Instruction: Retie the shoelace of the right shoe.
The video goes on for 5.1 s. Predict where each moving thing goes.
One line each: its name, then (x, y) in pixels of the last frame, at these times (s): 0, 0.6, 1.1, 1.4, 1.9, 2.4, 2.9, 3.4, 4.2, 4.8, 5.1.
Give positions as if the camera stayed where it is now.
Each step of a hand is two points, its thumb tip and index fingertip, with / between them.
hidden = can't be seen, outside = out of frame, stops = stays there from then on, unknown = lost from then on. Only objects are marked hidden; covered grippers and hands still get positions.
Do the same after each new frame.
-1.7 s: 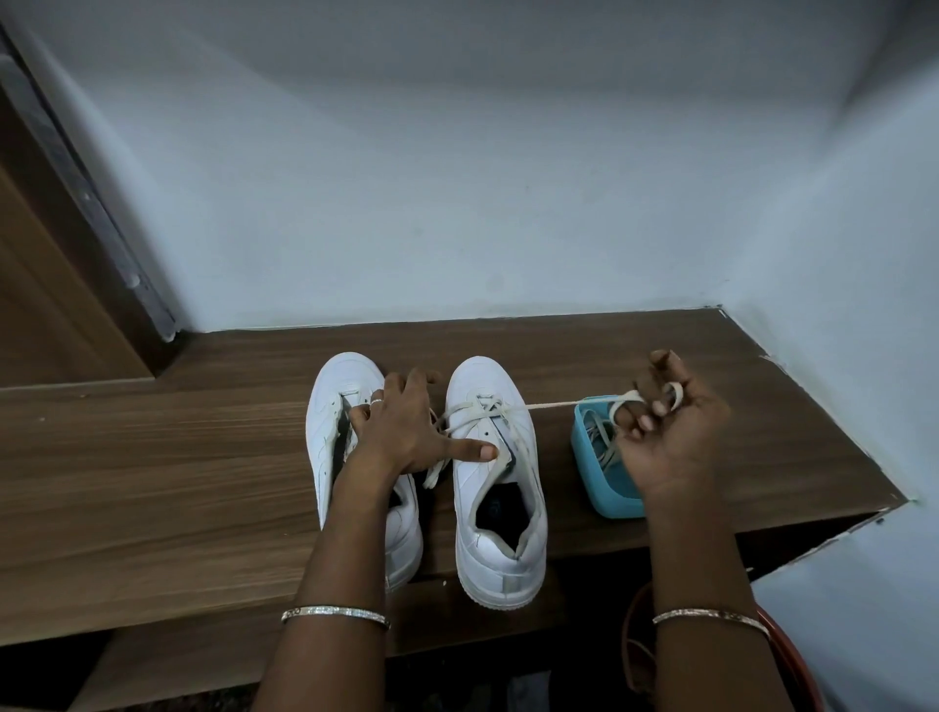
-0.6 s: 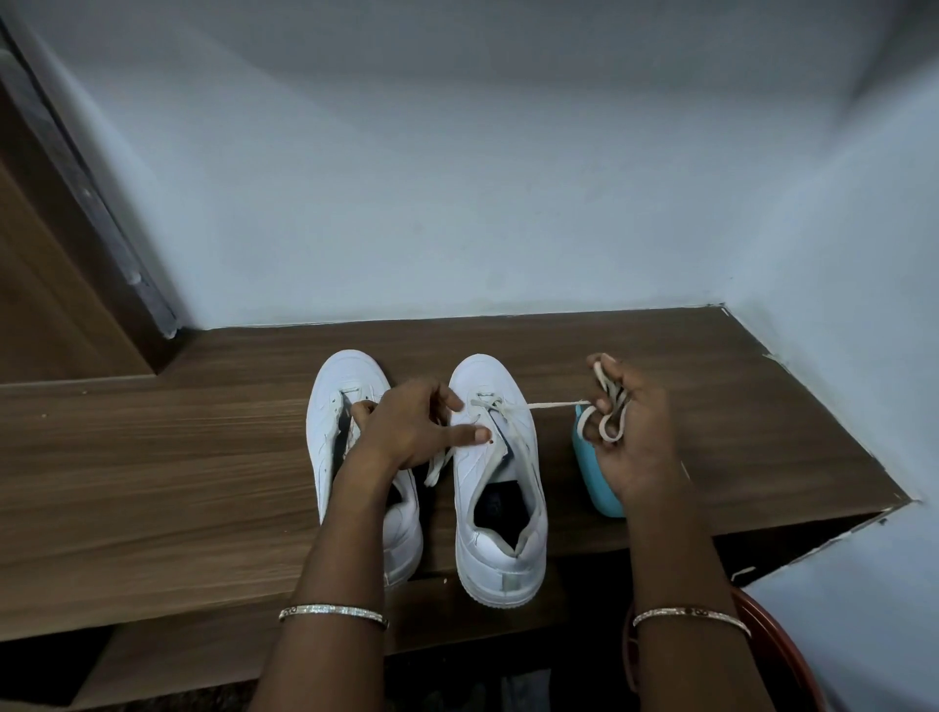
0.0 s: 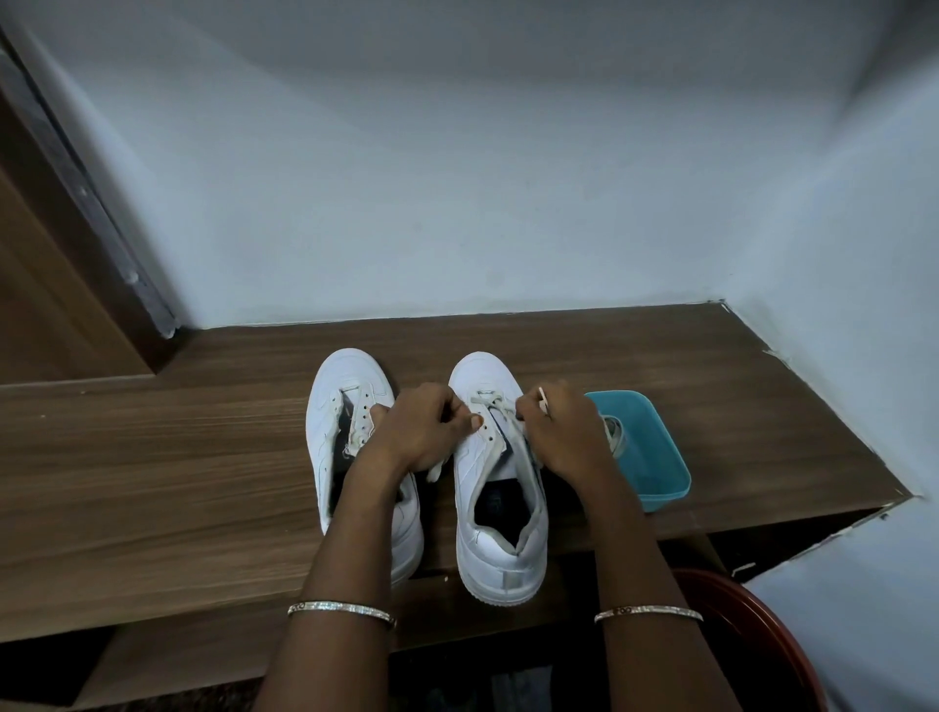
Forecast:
white shoelace: (496, 407) (494, 406) (495, 407) (486, 407) (481, 415) (482, 416) (482, 418) (461, 413) (456, 427) stops
left hand: (477, 410)/(456, 430) (465, 408)/(454, 415) (513, 455)/(486, 413) (479, 444)/(470, 420) (447, 446)/(466, 432) (466, 444)/(473, 429) (473, 428)/(474, 422) (433, 375)/(435, 390) (440, 390)/(441, 404) (461, 415)/(449, 403) (443, 384)/(445, 398)
right hand: (522, 400)/(528, 424) (515, 389)/(535, 402) (533, 363)/(533, 354) (497, 401)/(508, 404) (498, 425)/(493, 417) (494, 420)/(491, 421) (489, 423)/(491, 413) (484, 424)/(484, 399) (513, 430)/(504, 387) (516, 433)/(504, 390) (536, 422)/(509, 392)

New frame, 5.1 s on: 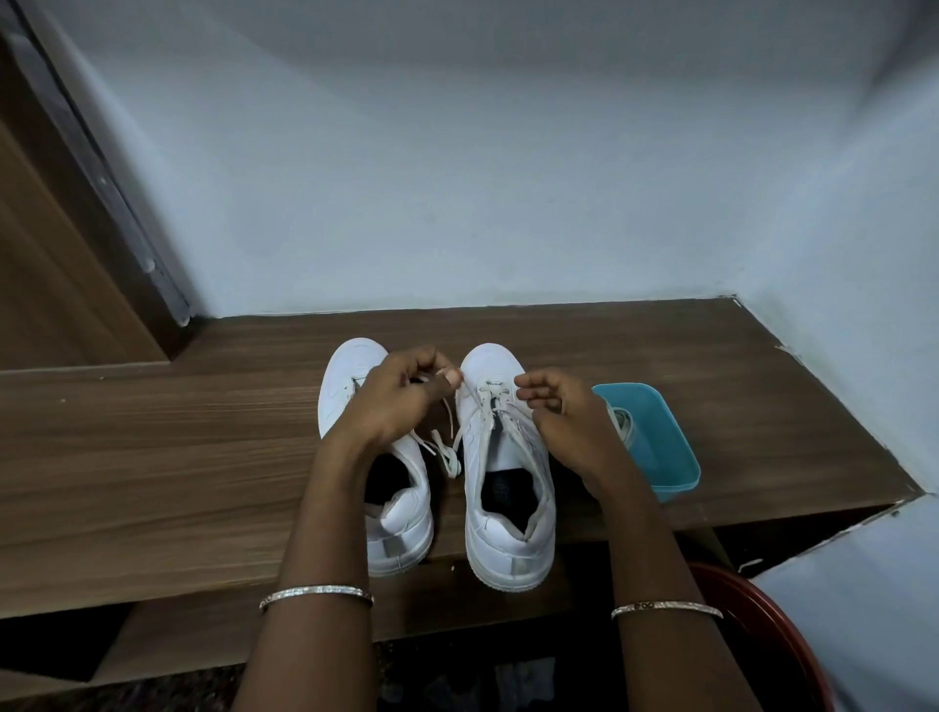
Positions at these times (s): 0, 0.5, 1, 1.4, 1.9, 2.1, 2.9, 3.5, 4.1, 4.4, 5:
white shoelace: (465, 414) (451, 415) (476, 411) (474, 419) (474, 420) (468, 420) (472, 394) (506, 388) (506, 399) (502, 390) (499, 397)
left hand: (454, 374)/(455, 387) (416, 326)/(400, 355) (479, 414)/(477, 414) (462, 411)/(465, 429) (471, 404)/(459, 417) (465, 364)/(461, 365) (473, 364)/(495, 327) (424, 365)/(417, 356) (527, 330)/(533, 343) (503, 361)/(505, 373) (490, 381)/(501, 365)
right hand: (546, 413)/(519, 382) (556, 414)/(518, 386) (543, 408)/(516, 389) (536, 403)/(512, 389) (530, 399)/(513, 389) (527, 382)/(518, 375) (472, 359)/(473, 367) (651, 326)/(631, 337) (502, 348)/(494, 387) (532, 354)/(527, 382) (501, 377)/(506, 384)

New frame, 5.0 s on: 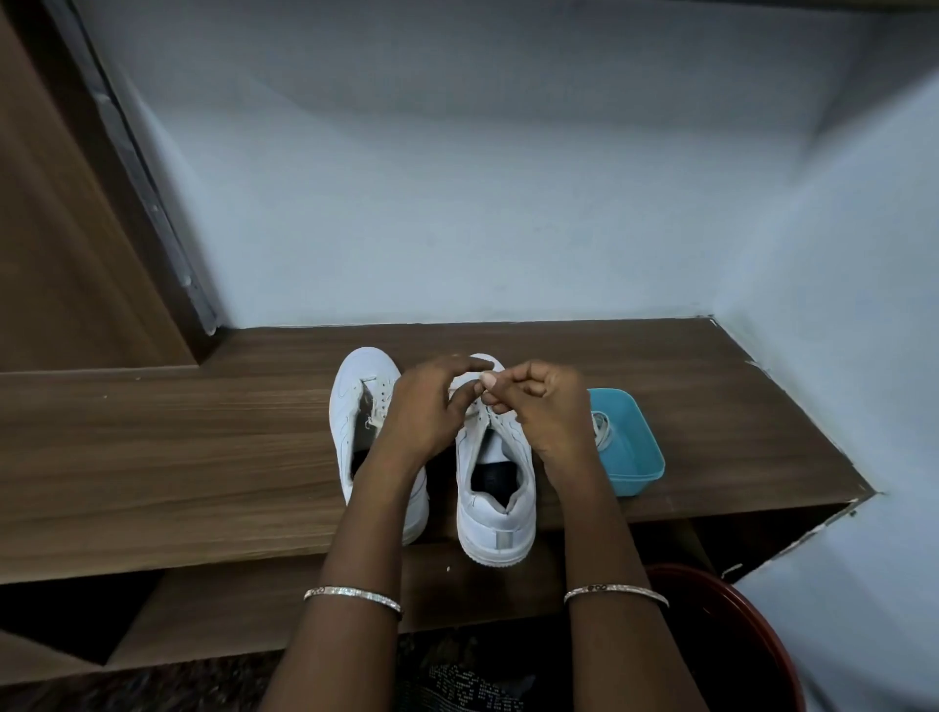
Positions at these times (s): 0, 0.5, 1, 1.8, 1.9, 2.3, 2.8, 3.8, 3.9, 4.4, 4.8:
white shoelace: (487, 393) (480, 391) (487, 400) (498, 402) (497, 402) (495, 399) (512, 407) (522, 402) (525, 404) (500, 405) (539, 401)
left hand: (480, 380)/(490, 367) (476, 370)/(482, 376) (484, 391)/(487, 391) (491, 402)/(489, 405) (495, 404)/(490, 404) (508, 414)/(493, 390) (503, 441)/(463, 357) (497, 437)/(450, 363) (498, 437)/(450, 364) (500, 439)/(451, 369) (498, 435)/(453, 378)
right hand: (489, 375)/(493, 382) (515, 403)/(511, 383) (506, 406)/(504, 408) (511, 405)/(501, 409) (511, 399)/(503, 417) (508, 406)/(503, 408) (603, 379)/(594, 379) (627, 373)/(622, 371) (627, 374)/(614, 372) (512, 405)/(511, 412) (621, 367)/(612, 372)

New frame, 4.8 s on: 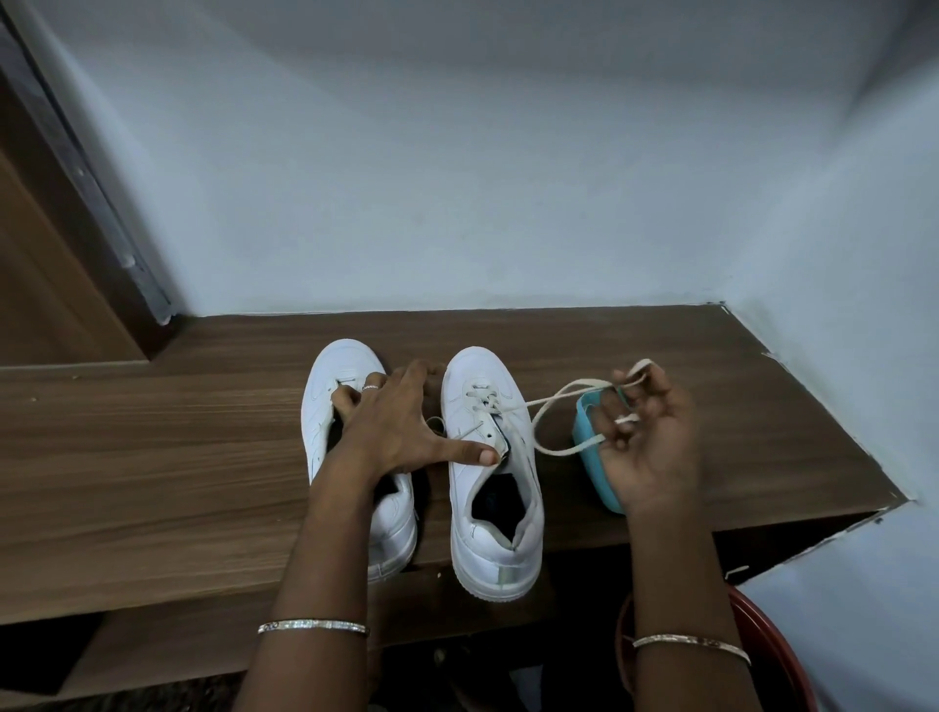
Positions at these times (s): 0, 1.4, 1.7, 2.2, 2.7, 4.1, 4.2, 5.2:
white shoelace: (546, 407) (489, 405) (489, 405) (490, 407) (496, 411) (475, 416) (475, 416) (459, 418)
left hand: (499, 450)/(445, 378) (463, 414)/(447, 425) (466, 416)/(448, 424) (480, 418)/(475, 413) (479, 402)/(470, 398) (452, 416)/(464, 428) (458, 423)/(465, 429) (467, 431)/(460, 419)
right hand: (642, 368)/(634, 376) (528, 398)/(534, 437) (526, 398)/(527, 443) (508, 404)/(512, 420) (529, 382)/(536, 388) (479, 431)/(491, 415) (479, 432)/(491, 414) (480, 434)/(475, 405)

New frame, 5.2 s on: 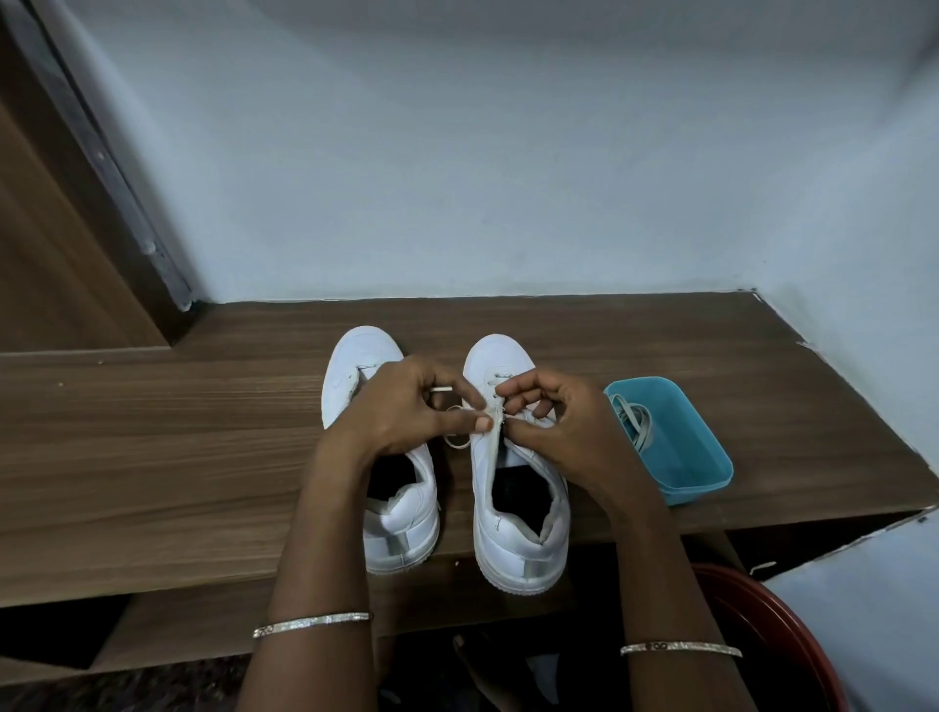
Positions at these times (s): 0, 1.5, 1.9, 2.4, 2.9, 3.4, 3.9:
white shoelace: (483, 407) (458, 401) (474, 409) (477, 408) (491, 409) (497, 402) (478, 410)
left hand: (492, 420)/(484, 407) (392, 328)/(383, 341) (482, 395)/(484, 374) (451, 395)/(451, 396) (485, 397)/(478, 418) (475, 422)/(480, 419) (473, 460)/(460, 457)
right hand: (504, 423)/(499, 393) (541, 398)/(530, 383) (541, 391)/(531, 381) (531, 397)/(525, 388) (505, 417)/(508, 396) (516, 422)/(508, 402) (517, 413)/(500, 390)

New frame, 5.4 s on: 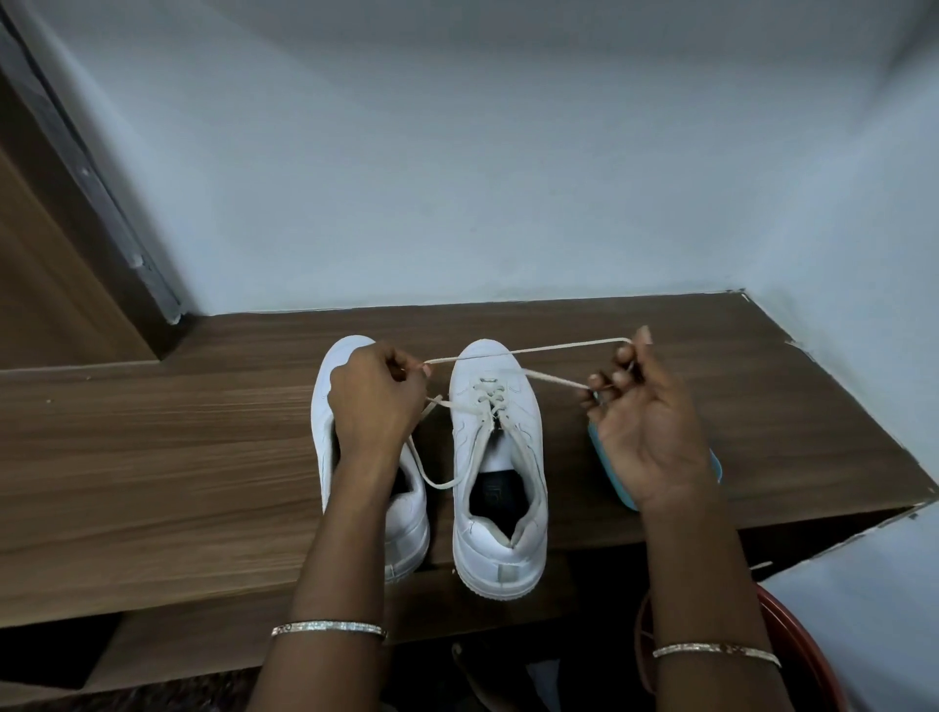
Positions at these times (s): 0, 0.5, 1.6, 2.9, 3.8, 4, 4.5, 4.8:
white shoelace: (506, 373) (503, 392) (490, 398) (502, 411) (502, 410) (503, 409) (536, 418) (529, 420)
left hand: (419, 365)/(422, 375) (465, 374)/(503, 324) (469, 376)/(467, 389) (499, 421)/(496, 417) (517, 416)/(506, 414) (527, 428)/(496, 399) (508, 466)/(476, 371) (511, 467)/(477, 371)
right hand: (638, 331)/(619, 357) (545, 350)/(532, 368) (502, 409)/(514, 387) (523, 424)/(519, 421) (522, 411)/(517, 408) (537, 404)/(532, 407) (644, 359)/(637, 359) (549, 397)/(547, 388)

